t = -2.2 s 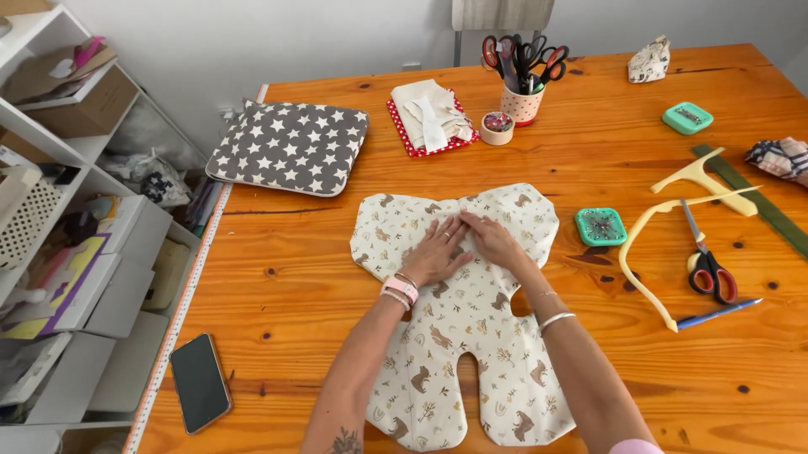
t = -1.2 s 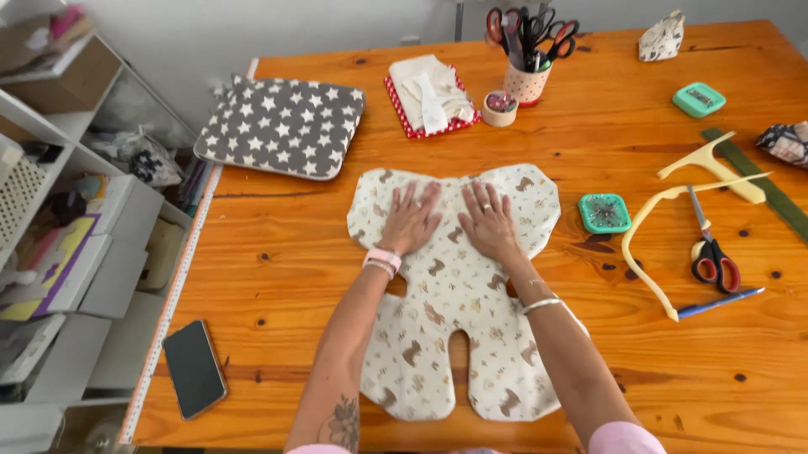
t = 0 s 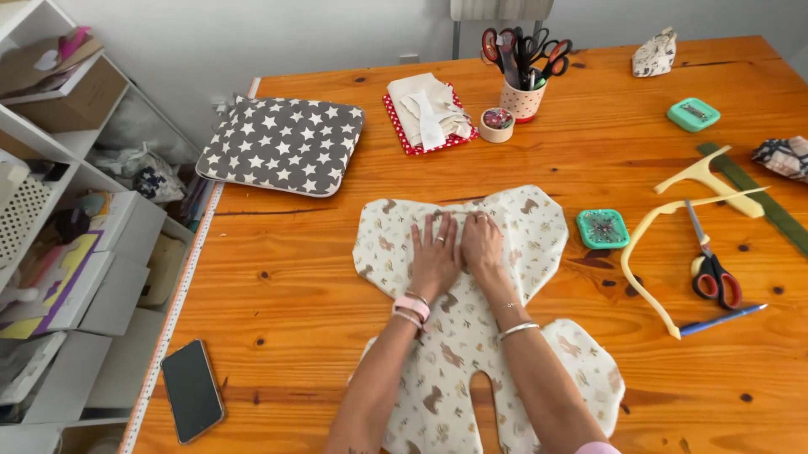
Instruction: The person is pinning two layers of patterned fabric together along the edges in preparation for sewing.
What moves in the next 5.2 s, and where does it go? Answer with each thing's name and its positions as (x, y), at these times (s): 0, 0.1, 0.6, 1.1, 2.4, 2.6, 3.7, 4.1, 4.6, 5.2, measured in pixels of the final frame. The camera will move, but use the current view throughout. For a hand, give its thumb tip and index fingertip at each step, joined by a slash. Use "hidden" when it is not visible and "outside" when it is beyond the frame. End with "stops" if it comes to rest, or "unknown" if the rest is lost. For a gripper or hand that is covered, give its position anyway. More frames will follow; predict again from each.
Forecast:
left hand: (462, 246)/(456, 220) (465, 248)/(456, 224) (460, 249)/(451, 223) (445, 240)/(439, 216) (439, 204)/(445, 206) (443, 206)/(447, 206) (434, 209)/(442, 212) (457, 220)/(459, 204) (463, 219)/(461, 217) (481, 219)/(478, 200)
right hand: (466, 226)/(470, 220) (468, 221)/(472, 222) (453, 216)/(457, 215) (443, 222)/(449, 226) (445, 219)/(450, 222) (445, 218)/(449, 222) (445, 215)/(449, 220) (468, 215)/(476, 213) (470, 217)/(477, 218) (488, 209)/(485, 210)

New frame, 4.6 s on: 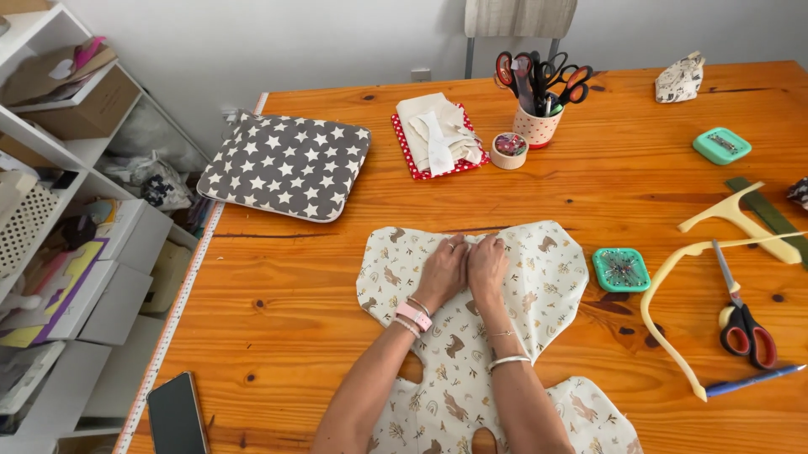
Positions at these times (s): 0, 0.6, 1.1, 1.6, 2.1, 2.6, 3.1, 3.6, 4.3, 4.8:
cream animal-print fabric piece: (463, 357) (470, 359) (470, 360) (471, 359) (470, 360) (469, 359) (469, 360) (472, 359) (477, 354) (481, 353)
left hand: (469, 252)/(467, 248) (488, 254)/(486, 232) (479, 230)/(468, 238) (476, 232)/(476, 237) (478, 232)/(478, 235) (477, 235)/(478, 234) (472, 240)/(478, 236) (485, 249)/(488, 232) (491, 242)/(497, 230) (505, 235)/(501, 236)
right hand: (477, 246)/(485, 246) (496, 241)/(493, 242) (480, 246)/(483, 253) (480, 244)/(485, 249) (480, 244)/(483, 249) (473, 250)/(476, 252) (475, 245)/(480, 249) (495, 243)/(506, 242) (494, 242)/(505, 252) (502, 248)/(509, 251)

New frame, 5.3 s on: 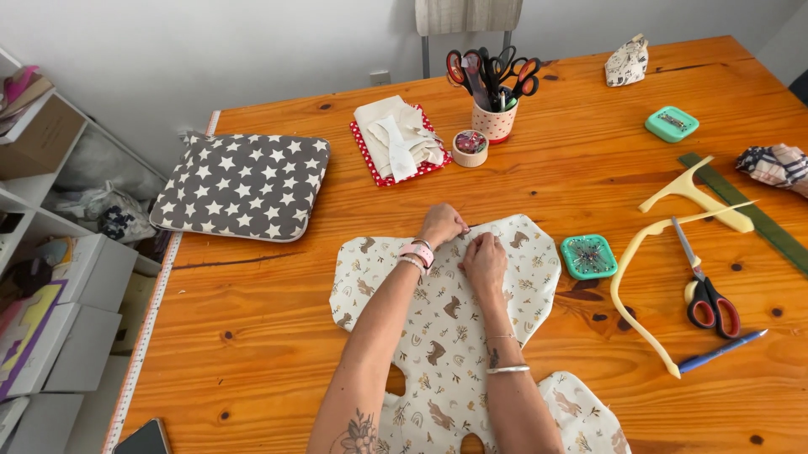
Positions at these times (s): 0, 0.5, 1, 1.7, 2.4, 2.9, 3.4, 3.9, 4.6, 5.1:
left hand: (467, 232)/(466, 232) (467, 225)/(468, 228) (466, 231)/(469, 227) (467, 232)/(469, 228) (444, 249)/(445, 224) (440, 276)/(441, 248) (481, 400)/(488, 343) (442, 360)/(436, 321) (453, 286)/(455, 260) (459, 262)/(465, 238)
right hand: (474, 243)/(475, 244) (470, 240)/(474, 243) (470, 243)/(471, 244) (470, 244)/(470, 243) (452, 240)/(451, 229) (442, 285)/(437, 256) (450, 256)/(446, 233) (443, 348)/(435, 312) (448, 264)/(450, 244) (459, 250)/(461, 223)

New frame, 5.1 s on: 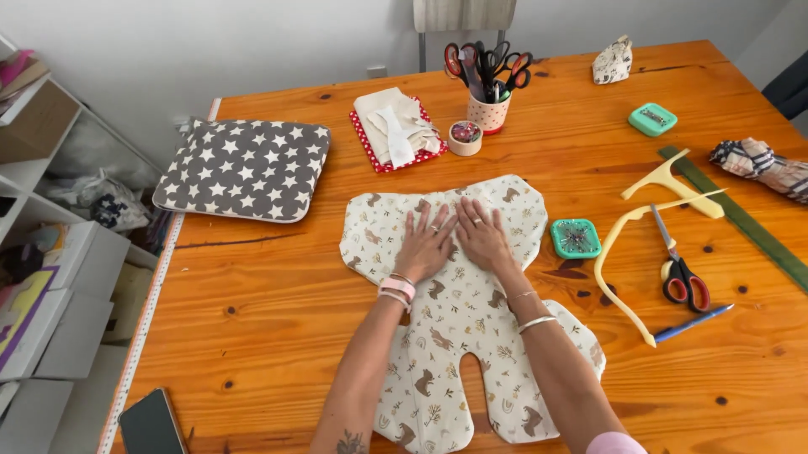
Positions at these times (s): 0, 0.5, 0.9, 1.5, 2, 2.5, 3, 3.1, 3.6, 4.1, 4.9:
cream animal-print fabric piece: (457, 299) (457, 299) (457, 299) (458, 314) (457, 313) (460, 317) (459, 316) (457, 315) (464, 322) (464, 322) (461, 333)
left hand: (454, 238)/(459, 216) (453, 242)/(446, 218) (442, 241)/(448, 220) (414, 241)/(380, 201) (420, 229)/(401, 217) (413, 234)/(394, 222) (399, 230)/(380, 205) (394, 220)/(395, 186) (458, 234)/(461, 207) (474, 257)/(489, 239) (468, 246)/(465, 246)
right hand: (454, 228)/(456, 204) (584, 247)/(590, 237) (511, 219)/(508, 210) (424, 233)/(426, 232) (418, 229)/(426, 229) (424, 231)/(425, 233) (425, 227)/(424, 229) (431, 224)/(429, 219) (458, 254)/(479, 234) (569, 234)/(573, 230) (593, 217)/(600, 220)

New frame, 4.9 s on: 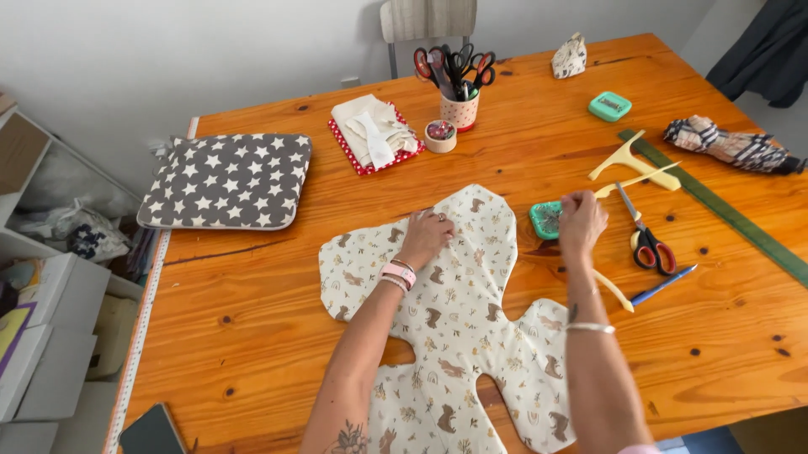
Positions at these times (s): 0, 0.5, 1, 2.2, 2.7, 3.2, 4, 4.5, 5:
cream animal-print fabric piece: (454, 319) (451, 317) (451, 317) (445, 319) (429, 309) stops
left hand: (453, 237)/(451, 237) (455, 237)/(439, 201) (449, 231)/(447, 211) (446, 243)/(431, 228) (449, 185)/(429, 158) (447, 236)/(450, 208) (438, 289)/(421, 263) (420, 260)/(411, 229) (411, 261)/(416, 233)
right hand: (564, 197)/(571, 200) (465, 235)/(462, 237) (440, 239)/(447, 243) (432, 244)/(433, 251) (454, 234)/(458, 227) (444, 233)/(445, 213) (456, 237)/(452, 217) (412, 263)/(407, 235) (410, 346)/(391, 315)

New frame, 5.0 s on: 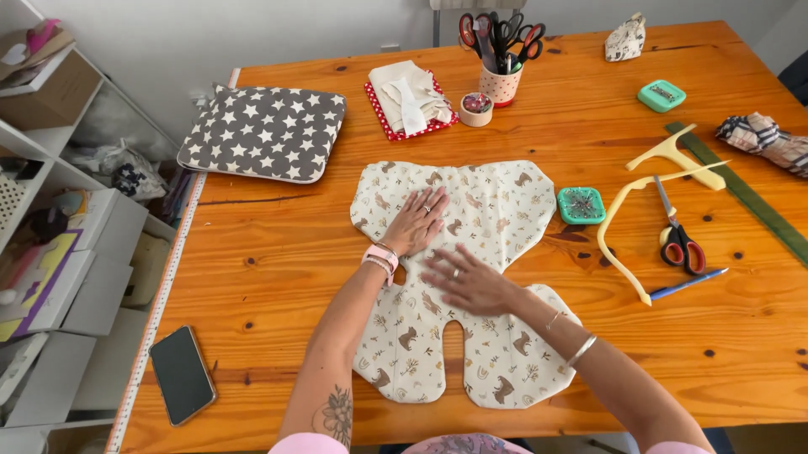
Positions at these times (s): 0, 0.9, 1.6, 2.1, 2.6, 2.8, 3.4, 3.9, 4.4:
open green tray of pins: (581, 206) (578, 197) (458, 216) (446, 219) stops
left hand: (442, 224)/(450, 197) (468, 244)/(459, 211) (437, 230)/(436, 205) (433, 275)/(421, 249) (415, 274)/(396, 274) (415, 274)/(401, 287) (400, 271)/(392, 278) (358, 231)/(348, 231) (388, 239)/(374, 242)
right hand: (434, 299)/(419, 270) (555, 208)/(608, 177) (452, 226)/(458, 194) (449, 206)/(451, 206) (462, 208)/(462, 207) (464, 205)/(466, 207) (440, 221)/(440, 221) (414, 249)/(411, 252) (418, 244)/(415, 247)

